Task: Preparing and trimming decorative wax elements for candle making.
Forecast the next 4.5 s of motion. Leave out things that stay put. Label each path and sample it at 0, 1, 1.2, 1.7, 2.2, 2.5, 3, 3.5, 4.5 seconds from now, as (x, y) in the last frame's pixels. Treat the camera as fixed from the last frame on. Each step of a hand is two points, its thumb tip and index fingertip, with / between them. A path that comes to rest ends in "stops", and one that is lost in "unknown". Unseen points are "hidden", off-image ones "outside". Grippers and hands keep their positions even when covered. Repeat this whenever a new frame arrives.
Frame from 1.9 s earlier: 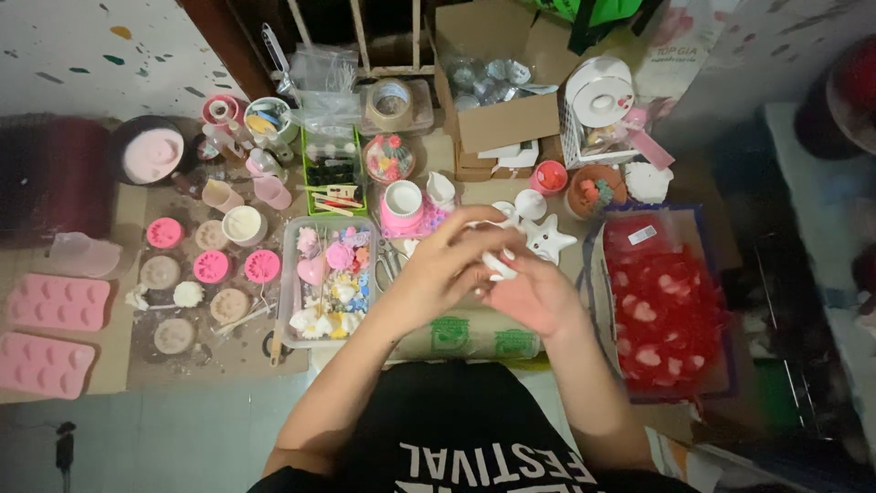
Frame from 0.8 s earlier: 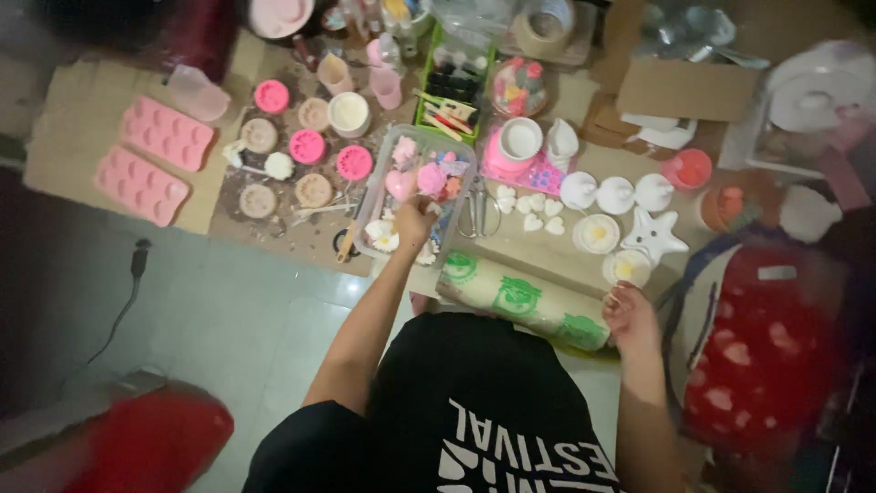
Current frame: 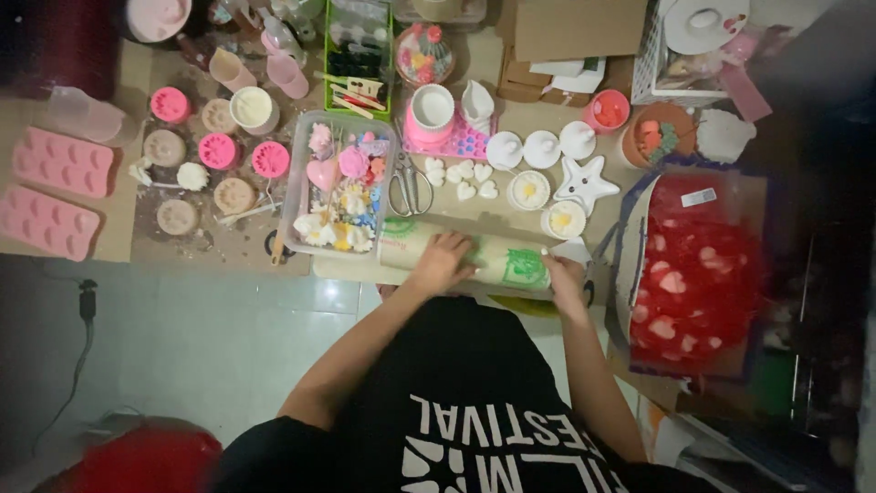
white wax piece: (487, 189) (487, 189) (487, 189) (486, 190) (498, 195) (539, 187) (517, 225) (503, 235) (503, 236)
roll of cling film with green print: (472, 257) (455, 252) (454, 249) (456, 248) (456, 254) (473, 251) stops
left hand: (470, 266)/(470, 246) (495, 238)/(490, 234) (495, 247)/(492, 245) (495, 254)/(491, 253) (492, 249)/(488, 250) (493, 232)/(491, 228) (505, 229)/(501, 224) (499, 222)/(498, 219) (487, 209)/(486, 207)
right hand: (544, 254)/(541, 257) (539, 245)/(537, 259) (511, 208)/(510, 201) (486, 201)/(493, 181) (497, 203)/(512, 184) (538, 196)/(540, 175) (524, 217)/(514, 204) (515, 235)/(495, 221) (504, 247)/(498, 227)

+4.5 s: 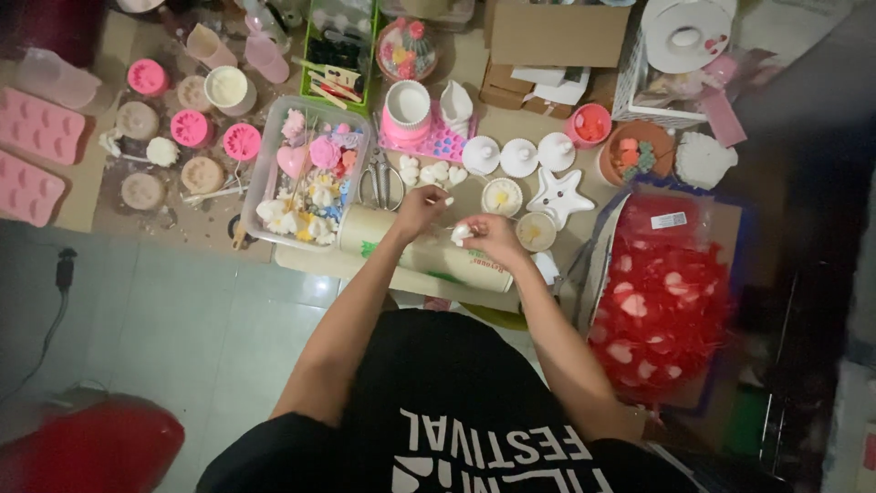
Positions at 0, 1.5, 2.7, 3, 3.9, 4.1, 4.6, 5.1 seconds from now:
white wax piece: (461, 234) (467, 230) (468, 231) (467, 227) (469, 206) (477, 179) (518, 186) (507, 212)
large black-handled scissors: hidden (539, 312) (504, 296) (503, 293) (477, 290) (510, 302) (534, 273) (495, 329)
left hand: (449, 205)/(449, 203) (464, 224)/(473, 212) (464, 224)/(473, 214) (464, 223)/(474, 213) (463, 204)/(470, 191) (467, 174)/(471, 159) (497, 177)/(514, 170) (487, 194)/(506, 182)
right hand: (462, 245)/(458, 224) (529, 325)/(533, 323) (497, 324)/(517, 298) (505, 323)/(515, 295) (472, 312)/(483, 294) (498, 321)/(518, 302) (516, 285)/(536, 291) (537, 266)/(538, 226)

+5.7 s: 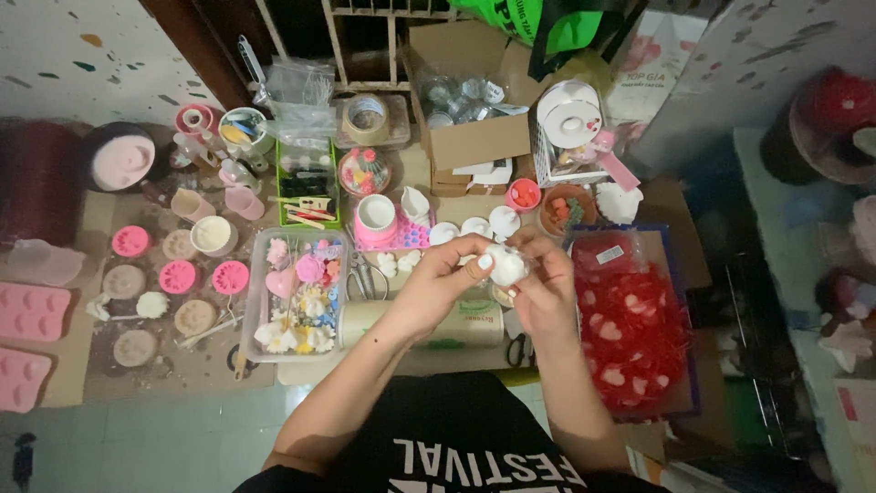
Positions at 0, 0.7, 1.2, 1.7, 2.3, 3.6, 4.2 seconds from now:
white wax piece: (505, 266) (511, 321) (482, 332) (484, 289) (487, 294) (497, 278) (492, 291)
left hand: (491, 263)/(499, 266) (504, 313)/(507, 304) (475, 308)/(495, 321) (473, 288)/(482, 278) (485, 304)/(484, 287) (499, 298)/(478, 239) (486, 298)/(480, 256)
right hand: (518, 269)/(524, 258) (502, 305)/(510, 293) (496, 319)/(502, 308) (502, 318)/(516, 297) (502, 279)/(500, 273) (516, 292)/(517, 276) (517, 283)/(521, 275)

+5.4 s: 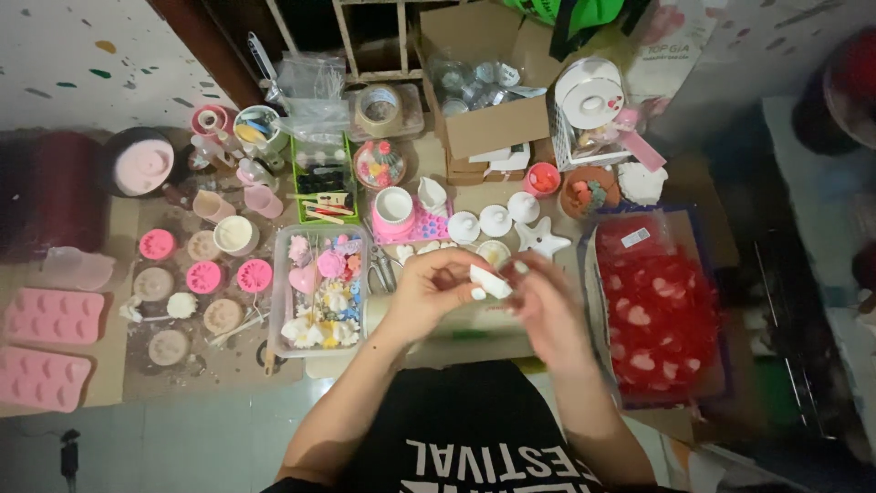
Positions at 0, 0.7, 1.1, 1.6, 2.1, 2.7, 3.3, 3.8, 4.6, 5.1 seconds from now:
white wax piece: (490, 282) (489, 295) (490, 283) (460, 274) (385, 309) hidden hidden hidden hidden hidden
left hand: (482, 293)/(486, 270) (476, 299)/(494, 276) (477, 286)/(492, 270) (466, 281)/(460, 254) (388, 314)/(380, 301) (335, 301)/(328, 294) (346, 292)/(330, 280) (509, 314)/(506, 298) (506, 309)/(508, 301) (507, 323)/(512, 316)
right hand: (521, 271)/(507, 270) (512, 296)/(514, 284) (501, 292)/(508, 280) (480, 281)/(479, 271) (451, 295)/(458, 295) (540, 298)/(542, 294) (527, 310)/(529, 309) (521, 319)/(518, 317) (484, 266)/(481, 253) (439, 252)/(429, 236)

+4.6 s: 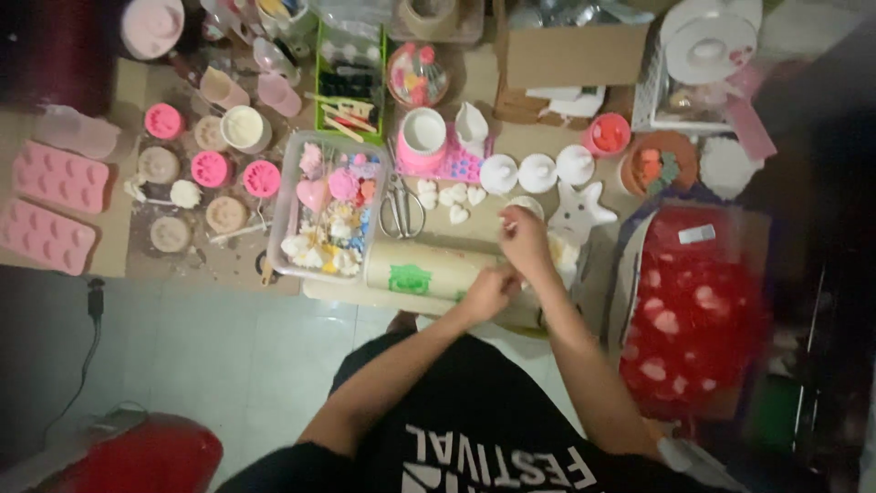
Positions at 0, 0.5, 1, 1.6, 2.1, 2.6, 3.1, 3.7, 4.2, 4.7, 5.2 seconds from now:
white wax piece: (458, 192) (456, 189) (509, 196) (513, 228) (515, 254) (515, 255) (515, 258) (515, 258) (509, 256) (511, 249) (513, 247)
large black-handled scissors: (585, 321) (585, 321) (585, 321) (585, 321) (585, 321) (585, 321) (585, 321) (585, 321) (585, 321) (575, 319) (568, 343)
left hand: (516, 283)/(520, 275) (512, 302)/(519, 296) (511, 284)/(518, 279) (517, 258)/(528, 254) (520, 247)/(530, 246) (524, 236)/(531, 232) (525, 247)/(528, 241) (514, 261)/(520, 252) (512, 255)/(516, 250) (515, 249)/(518, 243) (516, 247)/(521, 241)
right hand: (503, 230)/(503, 215) (458, 198)/(450, 176) (509, 197)/(507, 183) (521, 255)/(522, 238) (524, 269)/(522, 252) (517, 275)/(529, 251) (516, 268)/(525, 249) (513, 268)/(518, 262) (537, 274)/(544, 271) (554, 315)/(562, 315) (546, 358)/(576, 343)

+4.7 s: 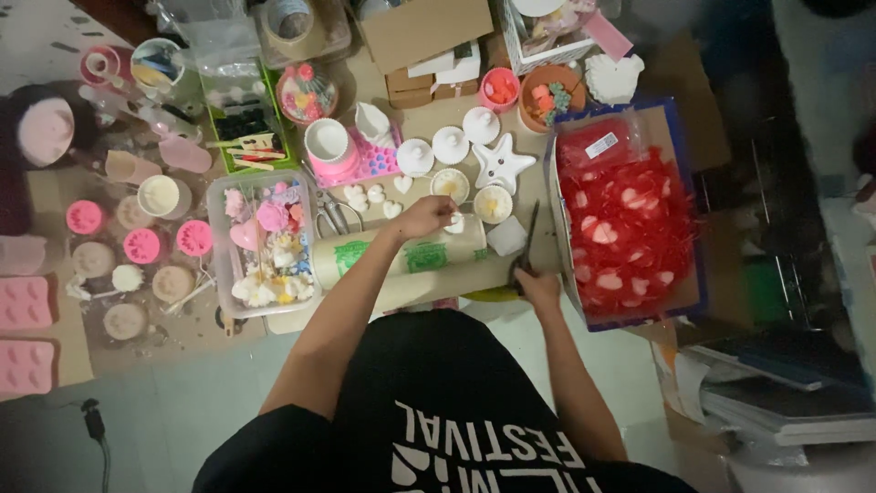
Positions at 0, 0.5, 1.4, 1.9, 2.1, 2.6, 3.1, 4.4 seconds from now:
white wax piece: (454, 223) (456, 221) (454, 216) (467, 161) (471, 165) (451, 199) (443, 214) (426, 289)
large black-handled scissors: (524, 262) (515, 280) (475, 264) (530, 255) (528, 241) (499, 293) stops
left hand: (455, 221)/(457, 215) (455, 218)/(458, 212) (452, 216)/(457, 210) (456, 161)/(461, 157) (451, 162)/(461, 154) (424, 197)/(442, 180) (413, 216)/(433, 208) (407, 300)/(423, 277)
right hand: (517, 269)/(525, 267) (512, 308)/(536, 284) (480, 289)/(495, 273) (516, 269)/(529, 276) (523, 260)/(541, 261) (512, 228)/(496, 215) (469, 225)/(477, 221) (479, 271)/(471, 247)

